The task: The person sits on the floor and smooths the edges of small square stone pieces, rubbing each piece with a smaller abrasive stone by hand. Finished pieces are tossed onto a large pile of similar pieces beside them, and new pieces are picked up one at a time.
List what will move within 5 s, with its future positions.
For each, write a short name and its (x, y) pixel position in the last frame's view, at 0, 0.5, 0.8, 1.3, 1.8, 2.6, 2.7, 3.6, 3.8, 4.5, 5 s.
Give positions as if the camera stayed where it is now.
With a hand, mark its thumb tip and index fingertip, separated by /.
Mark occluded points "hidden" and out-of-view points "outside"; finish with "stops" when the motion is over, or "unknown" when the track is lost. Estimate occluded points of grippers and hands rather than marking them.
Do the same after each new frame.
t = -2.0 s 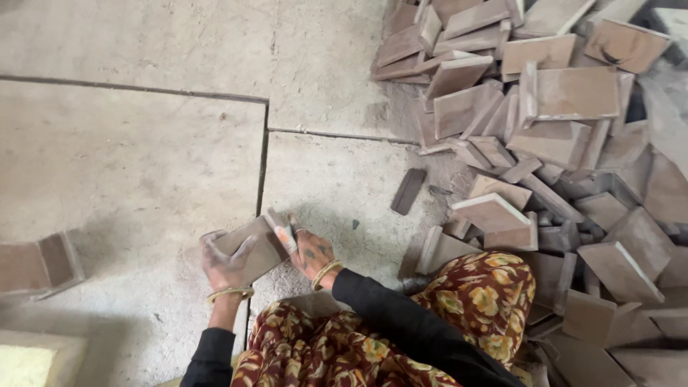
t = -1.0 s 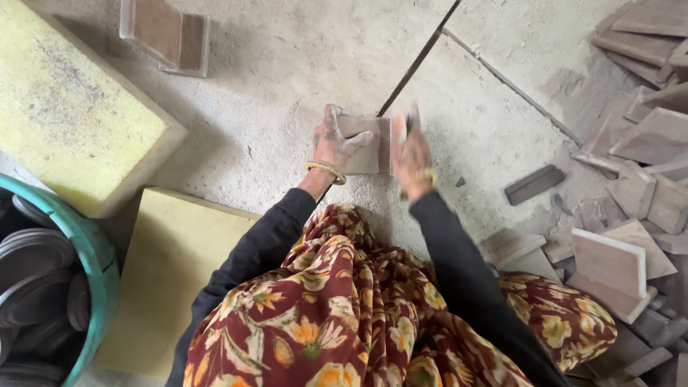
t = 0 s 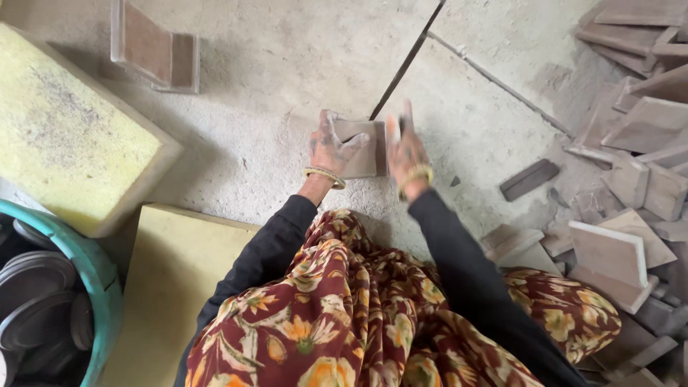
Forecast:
brown square piece with a raised ledge: (358, 148) (359, 146) (373, 142) (389, 135) (387, 140) (382, 145) (379, 141) (374, 145) (377, 142) (362, 152) (365, 148)
small grey abrasive pad: (394, 135) (395, 135) (419, 200) (408, 118) (409, 148) (405, 146) (404, 145) (398, 141) (409, 198) (399, 152) (399, 125)
left hand: (369, 137)/(340, 118) (366, 133)/(339, 117) (368, 127)/(349, 108) (386, 128)/(382, 111) (389, 127)/(383, 115) (381, 134)/(371, 110) (381, 132)/(370, 110) (369, 131)/(361, 112) (365, 122)/(352, 108) (364, 138)/(345, 122) (365, 132)/(348, 116)
right hand: (392, 122)/(415, 101) (390, 124)/(413, 98) (415, 178)/(441, 157) (401, 109)/(423, 83) (404, 153)/(418, 131) (404, 146)/(422, 130) (401, 133)/(416, 118) (394, 143)/(407, 118) (407, 190)/(427, 167) (398, 135)/(408, 113) (394, 114)/(412, 89)

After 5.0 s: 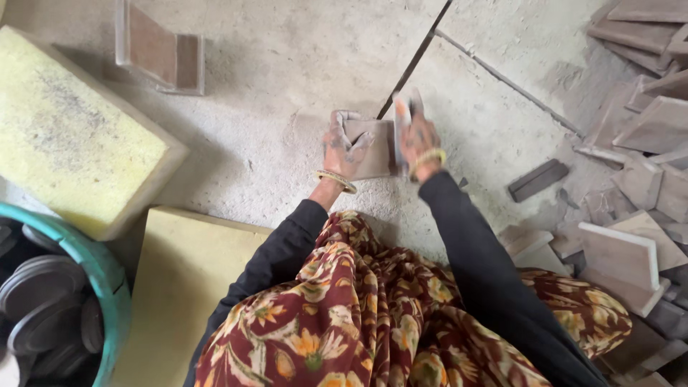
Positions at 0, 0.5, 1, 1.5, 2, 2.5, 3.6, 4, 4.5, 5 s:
brown square piece with a raised ledge: (371, 148) (380, 135) (373, 138) (377, 135) (378, 135) (387, 136) (388, 143) (394, 142) (389, 143) (385, 141)
small grey abrasive pad: (404, 125) (434, 187) (397, 111) (394, 109) (402, 112) (409, 113) (426, 162) (425, 138) (414, 133) (408, 118)
left hand: (371, 132)/(353, 116) (377, 157)/(366, 132) (376, 153)/(361, 142) (375, 150)/(364, 140) (378, 149)/(365, 138) (390, 152)/(378, 136) (391, 163)/(379, 144) (395, 170)/(391, 148) (386, 173)/(381, 154) (386, 161)/(375, 150)
right hand: (399, 113)/(418, 87) (436, 168)/(449, 145) (400, 119)/(413, 92) (395, 96)/(403, 93) (402, 110)/(411, 90) (411, 108)/(429, 78) (422, 149)/(439, 133) (408, 132)/(428, 105) (401, 129)/(422, 97) (398, 116)/(418, 84)

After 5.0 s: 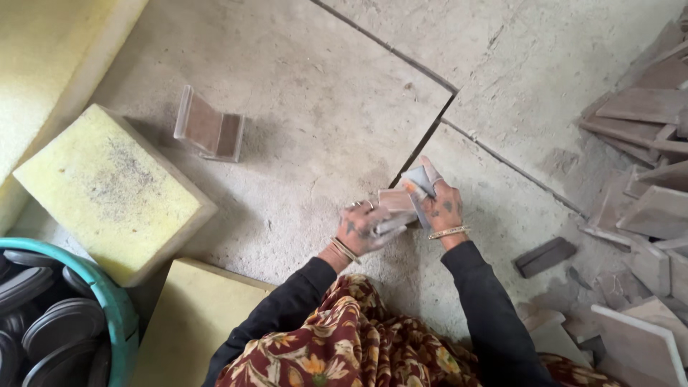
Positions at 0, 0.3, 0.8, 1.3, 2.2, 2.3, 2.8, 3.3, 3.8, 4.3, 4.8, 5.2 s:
small grey abrasive pad: (418, 189) (423, 216) (422, 264) (414, 194) (417, 221) (419, 244) (412, 204) (412, 214) (415, 207) (440, 245) (392, 224) (403, 227)
left hand: (397, 228)/(387, 216) (394, 227)/(381, 213) (382, 227)/(370, 216) (386, 232)/(379, 215) (382, 228)/(374, 212) (379, 230)/(371, 214) (383, 235)/(379, 214) (387, 226)/(378, 210) (380, 226)/(377, 207) (376, 231)/(377, 207) (382, 245)/(388, 213) (380, 248)/(384, 215)
right hand: (409, 187)/(428, 160) (414, 204)/(432, 179) (415, 253)/(437, 224) (415, 190)/(424, 171) (416, 220)/(423, 217) (420, 241)/(424, 238) (414, 196)/(415, 183) (417, 215)/(423, 202) (418, 210)/(422, 202) (446, 240)/(451, 214) (383, 235)/(391, 217) (393, 238)/(413, 201)

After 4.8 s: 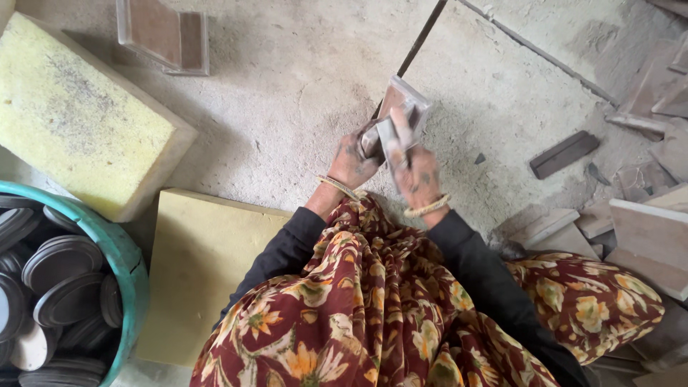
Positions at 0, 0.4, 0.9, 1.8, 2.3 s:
brown square piece with a raised ledge: (397, 114) (395, 121) (389, 118) (401, 128) (413, 137)
small grey abrasive pad: (393, 135) (405, 137) (400, 123) (403, 155) (411, 186)
left hand: (384, 160)/(388, 124) (382, 163)/(385, 127) (381, 167)/(378, 121) (390, 176)/(396, 133) (393, 188)/(396, 141)
right hand: (384, 148)/(392, 129) (395, 150)/(417, 106) (391, 144)/(397, 122) (408, 161)/(409, 139) (413, 189)/(423, 159)

